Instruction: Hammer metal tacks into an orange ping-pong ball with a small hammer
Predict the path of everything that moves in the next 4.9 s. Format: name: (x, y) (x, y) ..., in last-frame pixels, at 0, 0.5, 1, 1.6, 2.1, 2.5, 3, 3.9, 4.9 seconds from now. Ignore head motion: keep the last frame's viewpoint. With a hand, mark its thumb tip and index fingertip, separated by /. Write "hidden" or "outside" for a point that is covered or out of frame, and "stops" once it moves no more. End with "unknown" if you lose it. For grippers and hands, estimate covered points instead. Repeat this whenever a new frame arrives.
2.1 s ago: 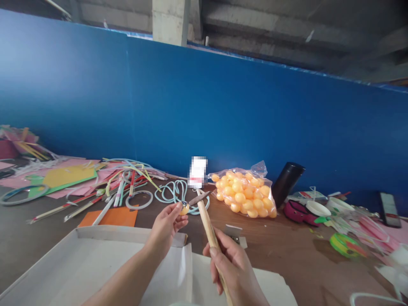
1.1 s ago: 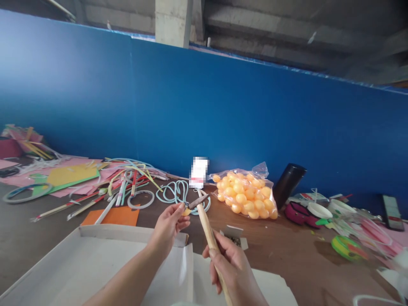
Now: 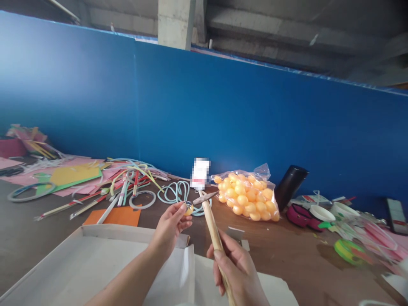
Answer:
orange ping-pong ball studded with metal tacks: (188, 209) (186, 209) (187, 210) (186, 210) (187, 210) (187, 210) (187, 211) (190, 214) (195, 219)
small hammer with wooden handle: (215, 235) (209, 238) (210, 239) (209, 239) (215, 236) (210, 246) (201, 258) (201, 270) (201, 270)
left hand: (187, 206)/(186, 205) (187, 206)/(186, 206) (186, 206)/(185, 207) (186, 206)/(185, 208) (185, 206)/(185, 207) (185, 206)/(186, 207) (186, 207)/(186, 207) (190, 209)/(189, 210) (194, 213)/(195, 215)
right hand: (215, 247)/(208, 233) (210, 251)/(206, 231) (210, 251)/(205, 232) (209, 252)/(205, 232) (214, 247)/(209, 231) (210, 253)/(202, 246) (204, 261)/(197, 256) (241, 242)/(239, 242) (243, 242)/(241, 244)

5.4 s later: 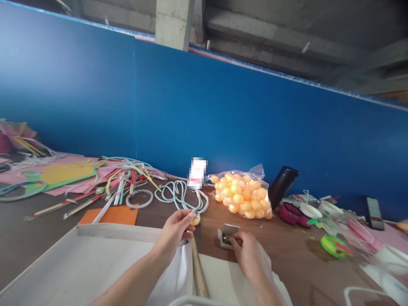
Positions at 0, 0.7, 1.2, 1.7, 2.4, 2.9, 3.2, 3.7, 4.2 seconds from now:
orange ping-pong ball studded with metal tacks: (195, 218) (197, 219) (201, 221) (204, 222) (200, 220) (201, 220) (201, 219) (199, 219) (202, 221)
left hand: (194, 212)/(195, 215) (194, 214)/(196, 216) (197, 217)/(200, 215) (199, 218)/(205, 216) (200, 213)/(200, 214) (200, 213)/(200, 216) (198, 214)/(200, 216) (199, 212)/(200, 214) (198, 217)/(203, 216)
right hand: (234, 237)/(233, 241) (231, 226)/(229, 231) (226, 228)/(222, 232) (222, 231)/(221, 239) (206, 183)/(206, 181) (195, 187)/(195, 182) (198, 184)/(198, 179) (217, 199)/(215, 202) (212, 226)/(213, 229)

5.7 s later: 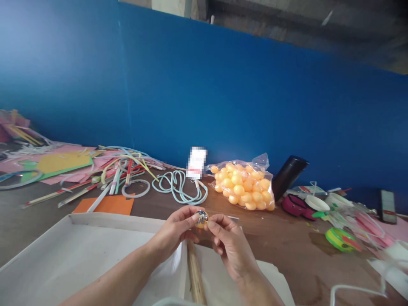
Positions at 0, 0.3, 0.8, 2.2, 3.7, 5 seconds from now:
right hand: (211, 221)/(212, 223) (210, 222)/(211, 224) (210, 222)/(211, 225) (209, 223)/(213, 224) (203, 225)/(201, 235) (206, 220)/(204, 219)

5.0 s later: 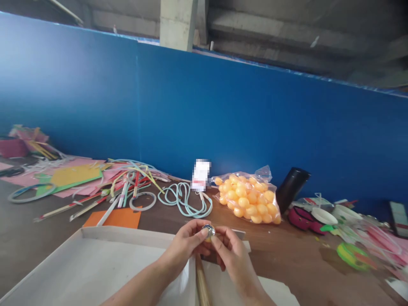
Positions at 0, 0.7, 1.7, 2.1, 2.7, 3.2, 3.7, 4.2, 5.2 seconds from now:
orange ping-pong ball studded with metal tacks: (208, 234) (207, 235) (205, 228) (192, 213) (189, 211) stops
small hammer with wooden handle: (201, 279) (201, 279) (201, 279) (199, 265) (211, 250) (208, 236) (207, 238) (209, 239) (210, 239)
left hand: (208, 229)/(211, 226) (210, 230)/(211, 229) (205, 224)/(206, 222) (191, 211)/(191, 209) (188, 209)/(187, 201) stops
right hand: (213, 234)/(211, 233) (213, 234)/(210, 234) (209, 242)/(209, 237) (209, 286)/(203, 271) (215, 257)/(207, 244) (216, 255)/(215, 229) (215, 258)/(214, 229) (216, 256)/(215, 230) (219, 262)/(216, 231)

